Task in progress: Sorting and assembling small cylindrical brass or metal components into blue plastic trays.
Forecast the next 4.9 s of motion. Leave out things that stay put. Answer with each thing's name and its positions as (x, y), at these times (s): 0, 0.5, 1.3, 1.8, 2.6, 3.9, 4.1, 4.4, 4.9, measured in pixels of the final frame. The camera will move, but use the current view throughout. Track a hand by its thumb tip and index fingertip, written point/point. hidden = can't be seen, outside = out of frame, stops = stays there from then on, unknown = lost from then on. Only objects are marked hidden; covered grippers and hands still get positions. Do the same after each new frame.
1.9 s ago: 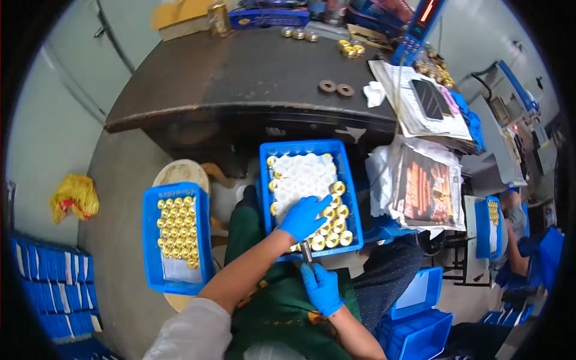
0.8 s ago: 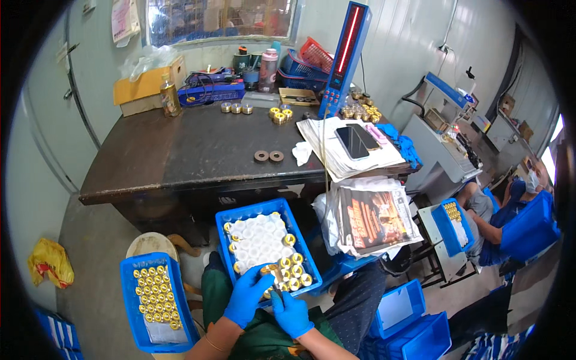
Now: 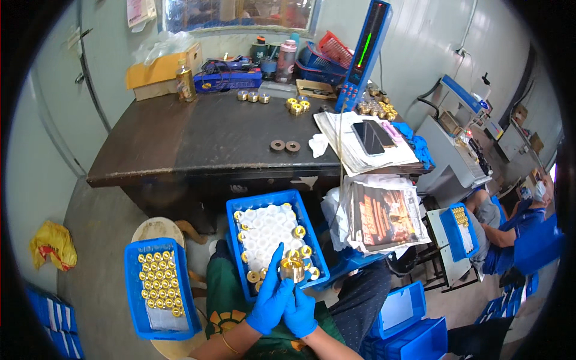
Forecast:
steel gauge probe: (293, 286) (283, 279) (276, 286) (290, 275) (282, 282) (280, 280) (284, 281) (273, 287) (301, 279)
brass cylindrical part: (292, 267) (147, 282) hidden hidden hidden hidden hidden hidden hidden
brass cylindrical part: hidden hidden (278, 255) (292, 255) (279, 266) (146, 294) (147, 291) (148, 289) hidden
left hand: (292, 281)/(282, 251) (166, 299)/(152, 282) (284, 262)/(284, 249) (289, 256)/(295, 251) (280, 271)/(287, 265) (158, 309)/(145, 296) (158, 303)/(147, 295) (242, 263)/(240, 243) (304, 245)/(296, 231)
right hand: (282, 292)/(286, 281) (282, 293)/(281, 295) (274, 299)/(278, 303) (289, 288)/(289, 292) (273, 288)/(278, 278) (280, 296)/(280, 299) (284, 297)/(284, 301) (271, 299)/(275, 302) (300, 292)/(299, 297)

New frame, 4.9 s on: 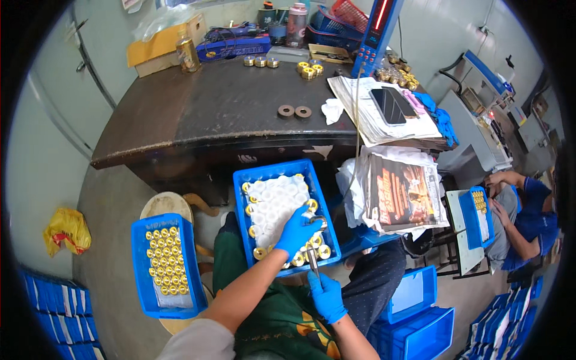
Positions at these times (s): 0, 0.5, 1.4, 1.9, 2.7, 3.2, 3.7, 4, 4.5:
steel gauge probe: (312, 260) (291, 264) (303, 267) (286, 260) (282, 268) (308, 266) (301, 253) (294, 266) (300, 269)
brass cylindrical part: (318, 222) (283, 244) (299, 251) (153, 258) (153, 257) hidden hidden hidden hidden
brass cylindrical part: (311, 205) (311, 205) (311, 205) (311, 205) (311, 205) (305, 220) (296, 238) (287, 246) (297, 251)
left hand: (318, 223)/(310, 207) (296, 253)/(293, 236) (299, 265)/(295, 237) (162, 263)/(154, 244) (172, 270)/(163, 261) (320, 211)/(318, 188) (296, 238)/(302, 231) (296, 251)/(295, 239) (290, 259)/(296, 241)
right hand: (309, 275)/(309, 280) (285, 270)/(294, 274) (290, 277)/(295, 263) (284, 276)/(285, 276) (280, 285)/(284, 289) (304, 281)/(305, 286) (295, 266)/(297, 268) (287, 271)/(295, 275) (289, 272)/(291, 267)

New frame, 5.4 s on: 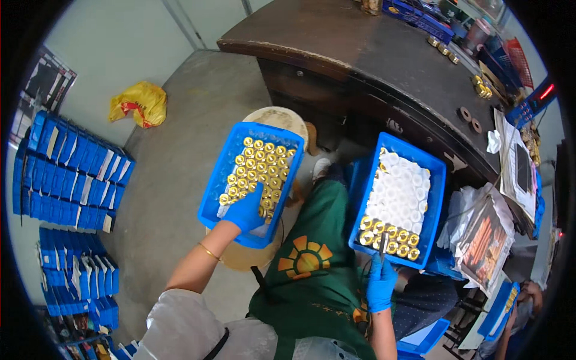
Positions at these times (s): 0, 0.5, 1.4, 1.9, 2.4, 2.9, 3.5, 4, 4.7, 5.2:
steel gauge probe: (383, 243) (392, 249) (390, 247) (382, 254) (401, 263) (390, 261) (387, 245) (387, 248) (386, 248) (391, 253)
brass cylindrical part: (367, 222) (367, 222) (401, 227) (396, 234) (426, 251) (412, 247) (248, 219) stops
brass cylindrical part: (379, 227) (379, 227) (379, 227) (379, 227) (379, 227) (379, 227) (379, 227) (379, 227) (405, 228) (412, 236)
left hand: (265, 213)/(261, 183) (264, 216)/(262, 195) (402, 235)/(410, 217) (404, 248)/(408, 224) (421, 253)/(427, 234) (404, 258)/(406, 221) (241, 215)/(239, 192) (312, 209)/(318, 192) (401, 226)/(409, 215) (407, 245)/(411, 231)
right hand: (372, 258)/(370, 258) (383, 262)/(378, 268) (379, 262)/(371, 265) (375, 255)/(382, 256) (390, 261)/(391, 256) (380, 262)/(383, 255) (379, 259)/(376, 257) (376, 263)/(374, 267) (379, 262)/(375, 262) (382, 254)/(382, 259)

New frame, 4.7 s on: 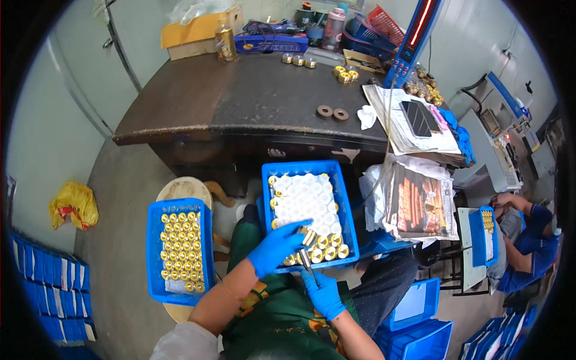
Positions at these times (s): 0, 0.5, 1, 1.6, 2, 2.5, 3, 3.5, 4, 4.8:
steel gauge probe: (305, 260) (311, 263) (322, 265) (291, 265) (300, 258) (289, 267) (309, 266) (309, 259) (306, 264) (285, 262)
brass cylindrical part: (308, 237) (307, 242) (329, 246) (227, 234) (209, 253) (191, 273) (178, 286) stops
brass cylindrical part: (310, 243) (310, 243) (310, 243) (310, 243) (310, 243) (310, 243) (306, 237) (305, 243) (302, 246) (275, 239)
left hand: (304, 237)/(311, 223) (312, 251)/(313, 237) (321, 255)/(323, 230) (237, 249)/(228, 226) (176, 280)/(167, 267) (239, 251)/(237, 235) (309, 234)/(307, 230) (309, 253)/(311, 235) (310, 251)/(318, 239) (280, 247)/(272, 222)
right hand: (303, 274)/(303, 275) (301, 267)/(306, 270) (310, 269)/(310, 265) (285, 279)/(289, 280) (299, 273)/(298, 276) (289, 282)/(292, 286) (309, 280)/(310, 288) (303, 270)/(304, 276) (298, 270)/(301, 268) (282, 277)/(288, 277)

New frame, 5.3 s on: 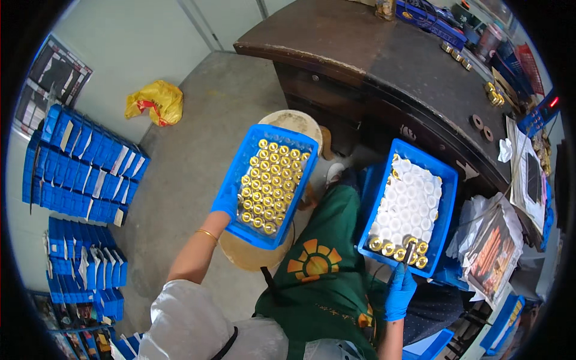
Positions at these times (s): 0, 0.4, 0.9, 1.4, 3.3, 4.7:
steel gauge probe: (409, 254) (413, 261) (469, 259) (491, 275) hidden (505, 267)
white paper sheet: hidden hidden hidden (489, 235) (370, 167) (249, 181)
folded newspaper: (494, 252) (494, 252) (494, 252) (501, 273) (488, 254) (490, 249)
left hand: (238, 195)/(236, 183) (238, 197)/(239, 189) (340, 195)/(351, 180) (470, 248)/(477, 237) (313, 178)/(314, 173) (253, 188)/(251, 174)
right hand: (398, 267)/(391, 272) (400, 273)/(395, 278) (465, 259)/(476, 263) (485, 270)/(481, 269) (483, 275)/(488, 269) (495, 269)/(490, 257)

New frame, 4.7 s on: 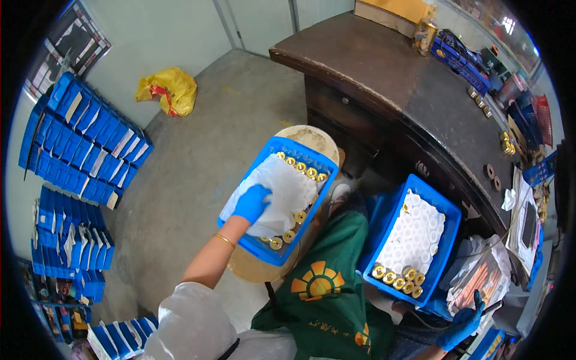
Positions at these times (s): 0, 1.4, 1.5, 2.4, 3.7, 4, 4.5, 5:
steel gauge probe: (492, 308) (487, 318) (486, 315) (413, 314) (421, 318) (416, 316) (378, 277) (392, 284)
brass cylindrical part: (409, 274) (409, 274) (409, 274) hidden (448, 315) (450, 314) (376, 218) (328, 178)
white paper sheet: (273, 196) (285, 200) stops
left hand: (272, 202)/(272, 188) (316, 194)/(311, 174) (317, 195)/(313, 175) (406, 273)/(412, 273) (443, 315)/(449, 285) (440, 323)/(453, 281) (371, 229)/(367, 204) (329, 180)/(329, 172)
right hand: (483, 309)/(480, 297) (476, 319)/(474, 312) (475, 317)/(471, 310) (405, 324)/(401, 327) (418, 310)/(424, 303) (410, 308)/(417, 300) (370, 286)/(372, 289) (383, 293)/(382, 294)

